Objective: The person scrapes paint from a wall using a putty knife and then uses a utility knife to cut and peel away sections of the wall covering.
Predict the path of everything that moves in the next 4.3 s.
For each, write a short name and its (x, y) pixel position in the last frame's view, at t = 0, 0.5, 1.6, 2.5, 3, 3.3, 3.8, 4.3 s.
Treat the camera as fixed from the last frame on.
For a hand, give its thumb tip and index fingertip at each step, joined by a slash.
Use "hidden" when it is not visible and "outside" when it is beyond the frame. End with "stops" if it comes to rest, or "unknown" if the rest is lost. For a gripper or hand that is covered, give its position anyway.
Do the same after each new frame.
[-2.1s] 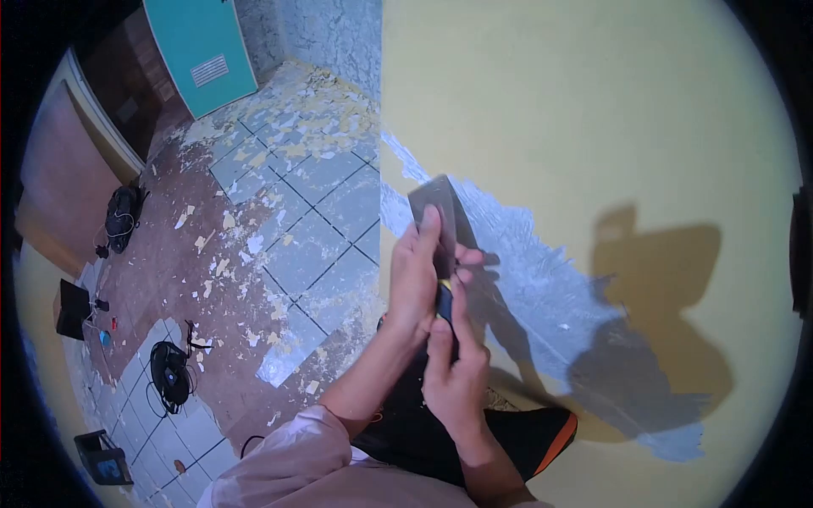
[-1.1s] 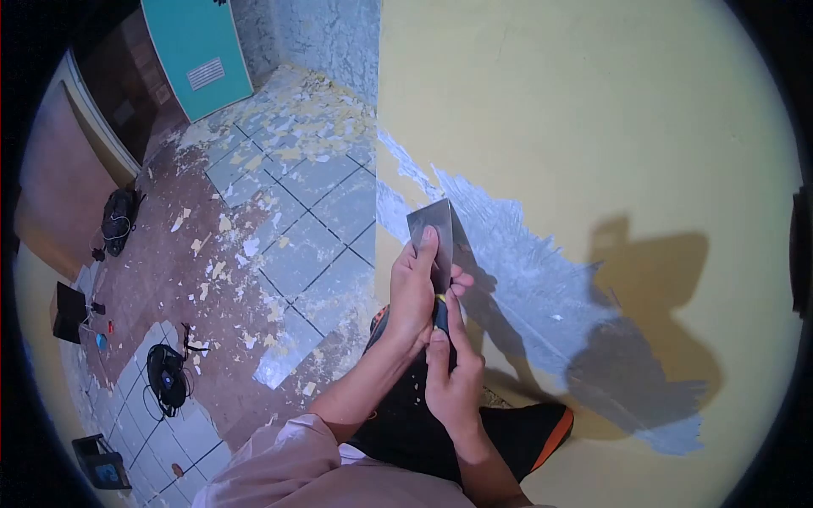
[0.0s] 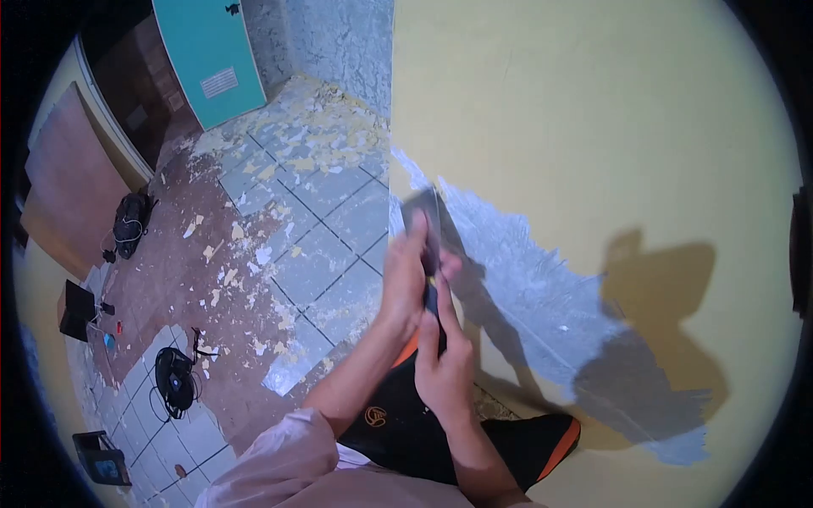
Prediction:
putty knife with black and yellow handle: (429, 263) (445, 318) (407, 269) (398, 267) (389, 263) (389, 252) (411, 266) (412, 261)
left hand: (417, 212)/(433, 238) (430, 276)/(446, 293) (401, 220)/(411, 240) (394, 221)/(401, 243) (388, 218)/(395, 230) (389, 209)/(397, 225) (402, 223)/(413, 243) (401, 232)/(416, 252)
right hand: (427, 317)/(443, 274) (449, 361)/(459, 330) (405, 301)/(414, 276) (394, 306)/(407, 279) (387, 301)/(400, 275) (390, 293)/(403, 266) (405, 308)/(418, 283) (418, 313)/(428, 271)

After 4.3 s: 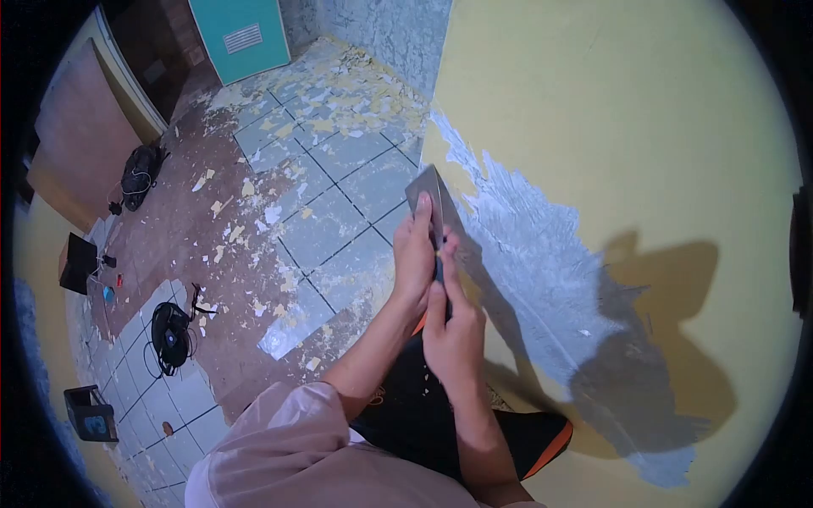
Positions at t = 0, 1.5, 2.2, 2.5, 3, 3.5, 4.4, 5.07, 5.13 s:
putty knife with black and yellow handle: (437, 239) (460, 321) (468, 333) (493, 362) (488, 347) (475, 329) (524, 454) (580, 502) (578, 496)
left hand: (428, 205)/(440, 229) (457, 291)/(471, 317) (469, 302)/(478, 326) (488, 326)/(497, 350) (481, 315)/(487, 340) (475, 302)/(483, 327) (535, 415)/(539, 417) (579, 477)/(580, 471) (572, 470)/(571, 465)
right hand: (437, 297)/(454, 252) (463, 355)/(468, 338) (464, 364)/(471, 348) (488, 388)/(494, 372) (480, 380)/(485, 364) (477, 368)/(483, 354) (520, 481)/(518, 460) outside/(580, 501) (553, 507)/(580, 494)

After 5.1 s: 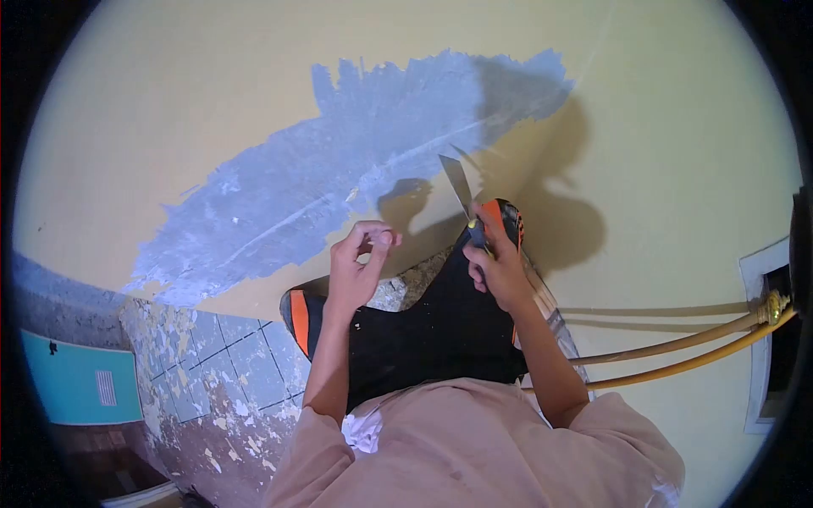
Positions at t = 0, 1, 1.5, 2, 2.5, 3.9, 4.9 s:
putty knife with black and yellow handle: (469, 215) (467, 224) (454, 222) (469, 195) (463, 203) (434, 188) (418, 199)
left hand: (385, 233)/(387, 231) (458, 266)/(453, 270) (428, 222)/(443, 220) (440, 254)/(438, 247) (454, 273)/(450, 272) (434, 185)/(449, 180) (420, 195)/(434, 194)
right hand: (466, 251)/(473, 211) (481, 253)/(470, 222) (471, 238)/(461, 223) (490, 217)/(487, 198) (492, 219)/(487, 200) (443, 209)/(440, 196) (424, 213)/(425, 204)

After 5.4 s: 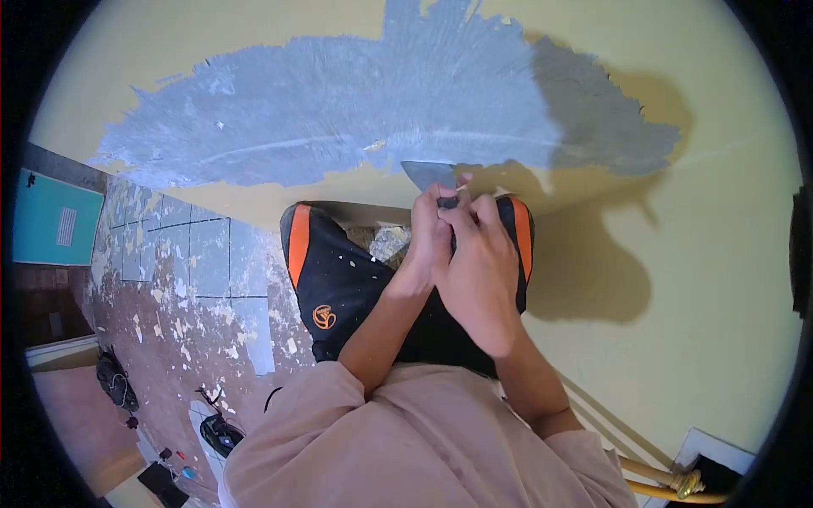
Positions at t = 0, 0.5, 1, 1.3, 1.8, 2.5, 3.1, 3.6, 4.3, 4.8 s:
putty knife with black and yellow handle: (445, 196) (434, 193) (438, 197) (448, 196) (447, 200) (442, 199) (451, 213) (460, 222) (445, 217) (439, 232)
left hand: (443, 195)/(463, 192) (437, 186)/(455, 186) (455, 208)/(465, 193) (453, 200)/(475, 190) (452, 197)/(475, 189) (439, 196)/(462, 181) (453, 211)/(467, 212) (432, 198)/(449, 203) (447, 212)/(449, 216) (419, 210)/(438, 219)
right hand: (442, 221)/(446, 212) (432, 228)/(435, 214) (434, 225)/(439, 212) (444, 224)/(448, 210) (443, 222)/(447, 210) (437, 228)/(441, 214) (448, 249)/(459, 216) (476, 256)/(480, 225) (437, 253)/(447, 228) (449, 253)/(446, 232)

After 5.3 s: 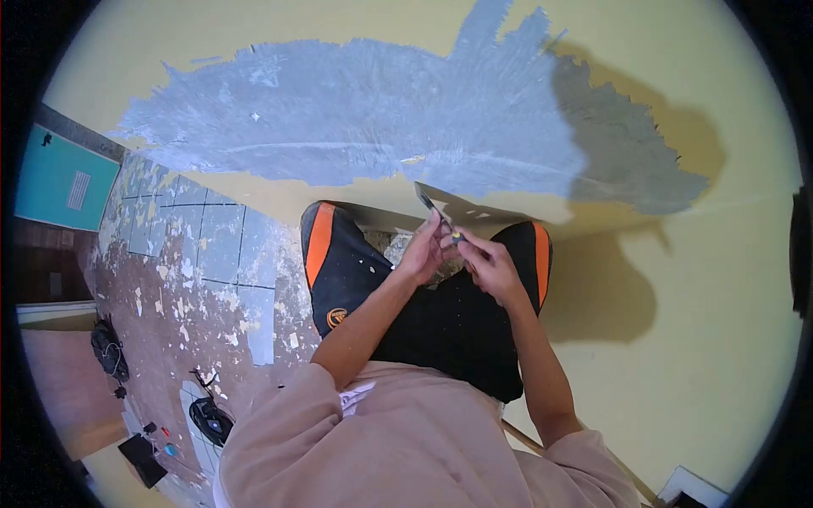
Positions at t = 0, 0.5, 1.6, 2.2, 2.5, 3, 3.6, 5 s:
putty knife with black and yellow handle: (450, 229) (447, 222) (441, 224) (470, 226) (457, 225) (478, 242) (440, 218) (444, 219)
left hand: (434, 211)/(455, 220) (437, 213)/(456, 219) (430, 215)/(449, 223) (448, 199)/(469, 208) (439, 199)/(454, 209) (449, 212)/(469, 220) (432, 209)/(452, 214) (451, 212)/(472, 202)
right hand: (467, 246)/(461, 230) (465, 241)/(458, 225) (453, 244)/(449, 228) (489, 243)/(484, 225) (472, 239)/(466, 222) (490, 278)/(490, 248) (458, 244)/(453, 218) (424, 263)/(424, 267)

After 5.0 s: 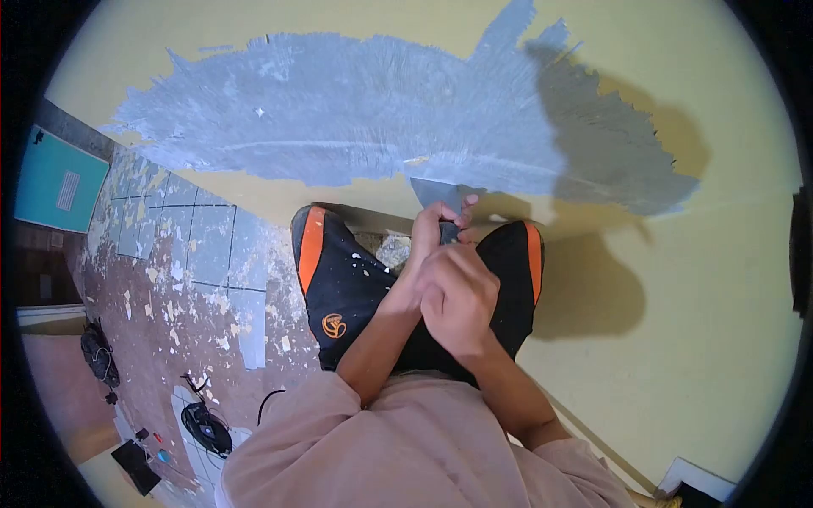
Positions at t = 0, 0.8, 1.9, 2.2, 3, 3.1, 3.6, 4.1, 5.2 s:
left hand: (452, 214)/(471, 205) (454, 220)/(471, 211) (449, 225)/(477, 208) (446, 218)/(470, 206) (451, 221)/(478, 205) (454, 224)/(481, 208) (465, 226)/(484, 216) (454, 222)/(479, 209) (454, 223)/(476, 211)
right hand: (429, 266)/(430, 270) (424, 272)/(427, 274) (397, 294)/(404, 294) (408, 275)/(411, 279) (415, 279)/(420, 282) (417, 282)/(421, 286) (446, 261)/(445, 265) (419, 278)/(423, 281) (429, 267)/(429, 270)

